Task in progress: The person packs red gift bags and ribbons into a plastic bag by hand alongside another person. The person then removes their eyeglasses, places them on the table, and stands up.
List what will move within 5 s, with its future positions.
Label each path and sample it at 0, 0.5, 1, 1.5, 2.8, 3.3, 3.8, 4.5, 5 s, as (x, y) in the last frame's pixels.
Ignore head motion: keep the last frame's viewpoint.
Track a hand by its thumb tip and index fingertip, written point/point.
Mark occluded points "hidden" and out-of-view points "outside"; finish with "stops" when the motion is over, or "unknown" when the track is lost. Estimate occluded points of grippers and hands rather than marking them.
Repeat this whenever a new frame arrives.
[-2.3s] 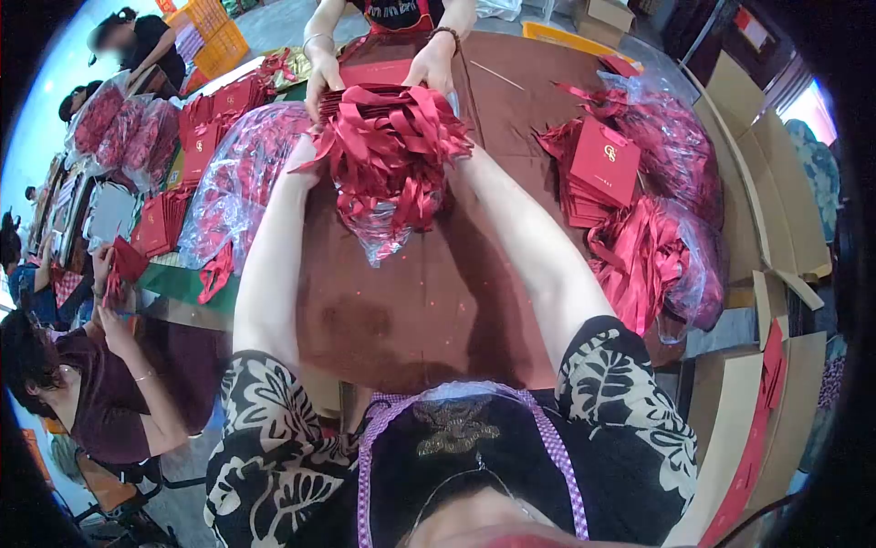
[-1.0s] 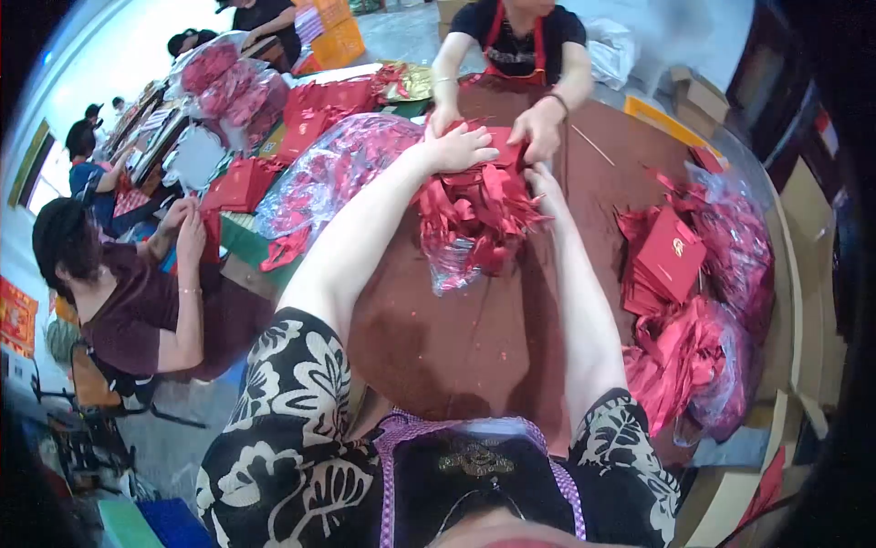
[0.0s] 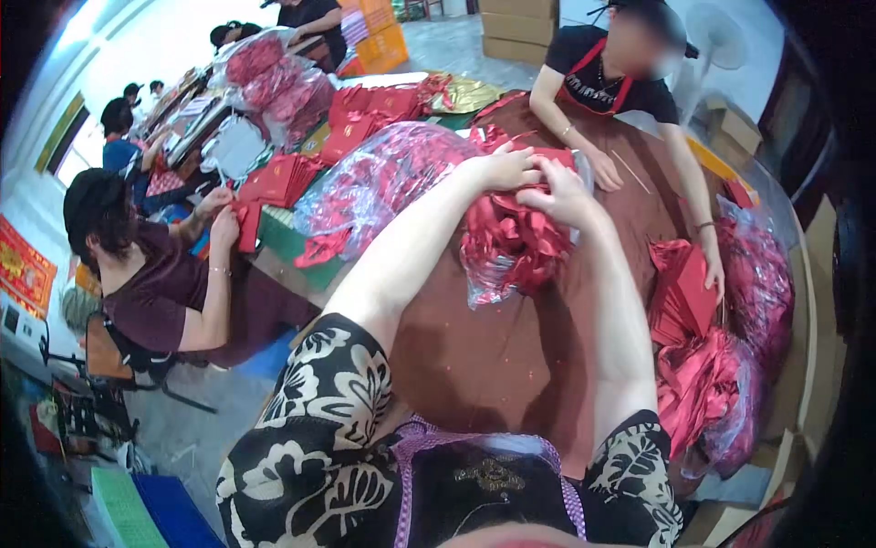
left hand: (532, 187)/(539, 177) (520, 176)/(527, 158) (521, 171)/(522, 154) (519, 172)/(523, 155) (470, 197)/(469, 205) (471, 189)/(474, 193) (466, 202)/(473, 199) (475, 137)/(467, 132) (528, 222)/(537, 160)
right hand: (525, 197)/(536, 162) (520, 205)/(538, 173) (526, 204)/(545, 174) (529, 203)/(544, 176) (502, 192)/(527, 166) (505, 191)/(529, 167) (500, 192)/(528, 167) (499, 190)/(530, 173) (510, 195)/(524, 181)

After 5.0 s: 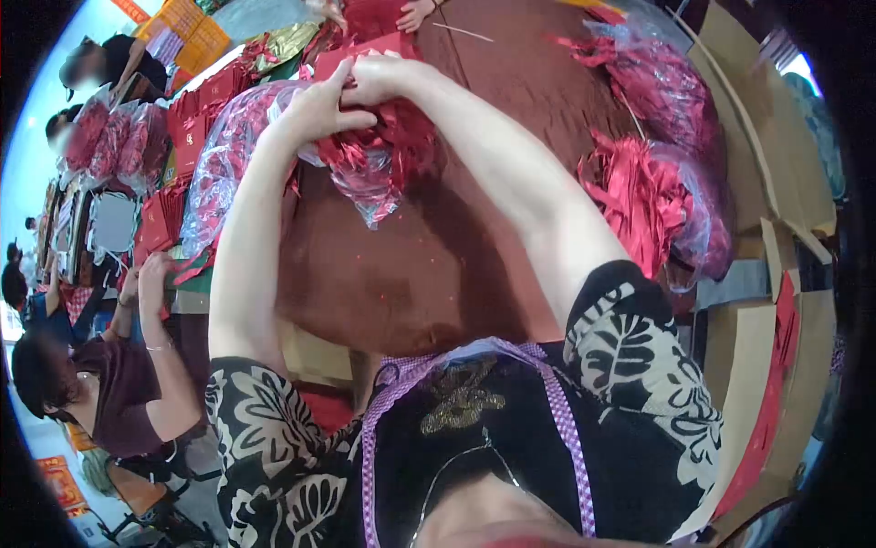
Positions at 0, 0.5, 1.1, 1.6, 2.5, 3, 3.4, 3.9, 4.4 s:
clear plastic bag of red gift bags: (365, 173) (365, 173) (380, 172) (375, 172) (384, 178) (380, 166) (381, 165) (380, 174) (380, 173)
left hand: (370, 120)/(352, 58) (378, 112)/(366, 52) (365, 110)/(363, 75) stops
right hand: (341, 105)/(353, 86) (374, 63)/(362, 64) (430, 95)/(431, 105) (442, 105)/(436, 104) (438, 112)/(426, 111) (422, 73)/(422, 88) (418, 67)/(415, 74) (420, 62)/(426, 60) (404, 32)/(399, 23)

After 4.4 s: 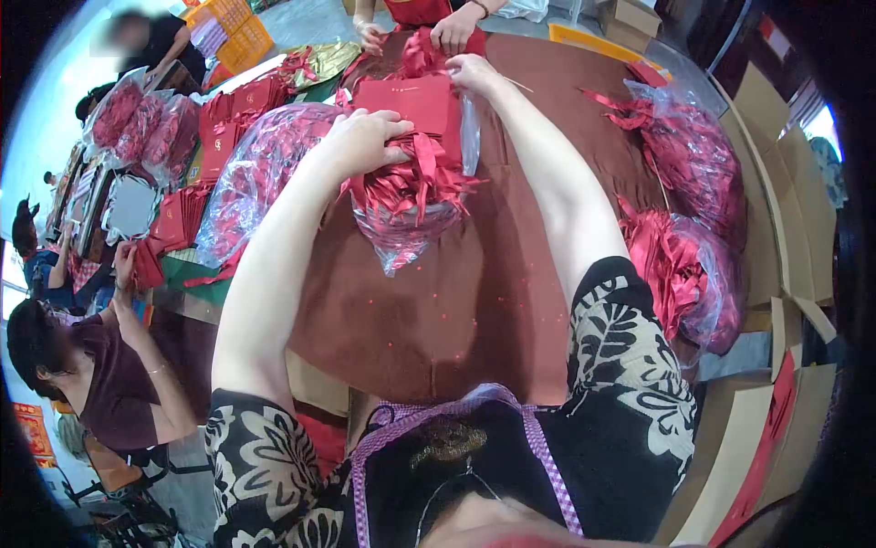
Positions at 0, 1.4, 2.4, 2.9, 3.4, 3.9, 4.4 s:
left hand: (400, 156)/(407, 124) (394, 154)/(405, 125) (397, 152)/(406, 123) (401, 150)/(399, 115) (388, 158)/(357, 122) stops
right hand: (449, 76)/(446, 65) (405, 65)/(410, 62) (419, 63)/(412, 52) (406, 146)/(403, 111) (406, 155)/(410, 111) stops

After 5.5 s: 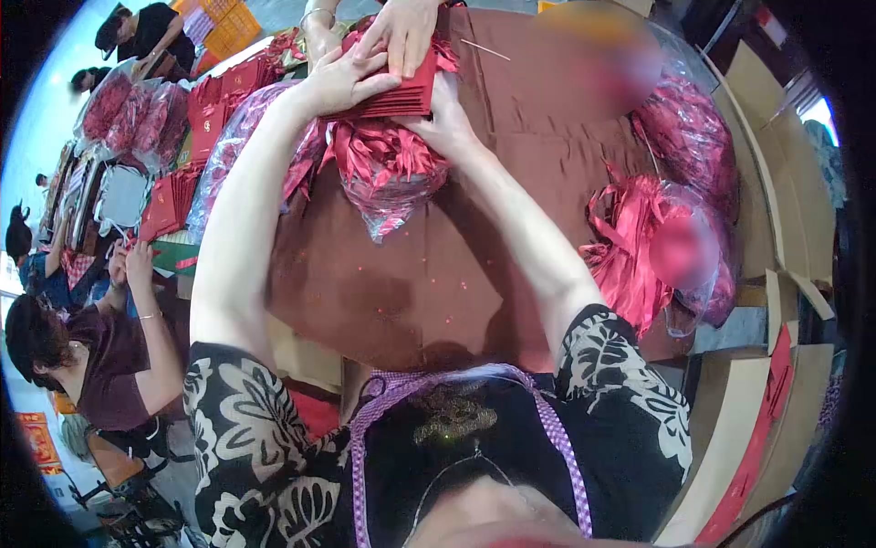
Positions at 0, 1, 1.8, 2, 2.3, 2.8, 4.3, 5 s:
clear plastic bag of red gift bags: (387, 190) (392, 186) (385, 188) (388, 190) (390, 190) (374, 188) (397, 145) (380, 146)
left hand: (392, 83)/(396, 55) (402, 94)/(402, 71) (404, 94)/(400, 74) (400, 97)/(402, 73) (410, 92)/(408, 64) (408, 97)/(411, 69) (398, 100)/(405, 76) (395, 97)/(400, 81)
right hand: (395, 113)/(404, 71) (484, 92)/(478, 101) (463, 142)/(446, 125) (463, 145)/(459, 133) (459, 194)/(462, 175) (381, 170)/(385, 160) (476, 10)/(471, 6) (451, 8)/(442, 14)

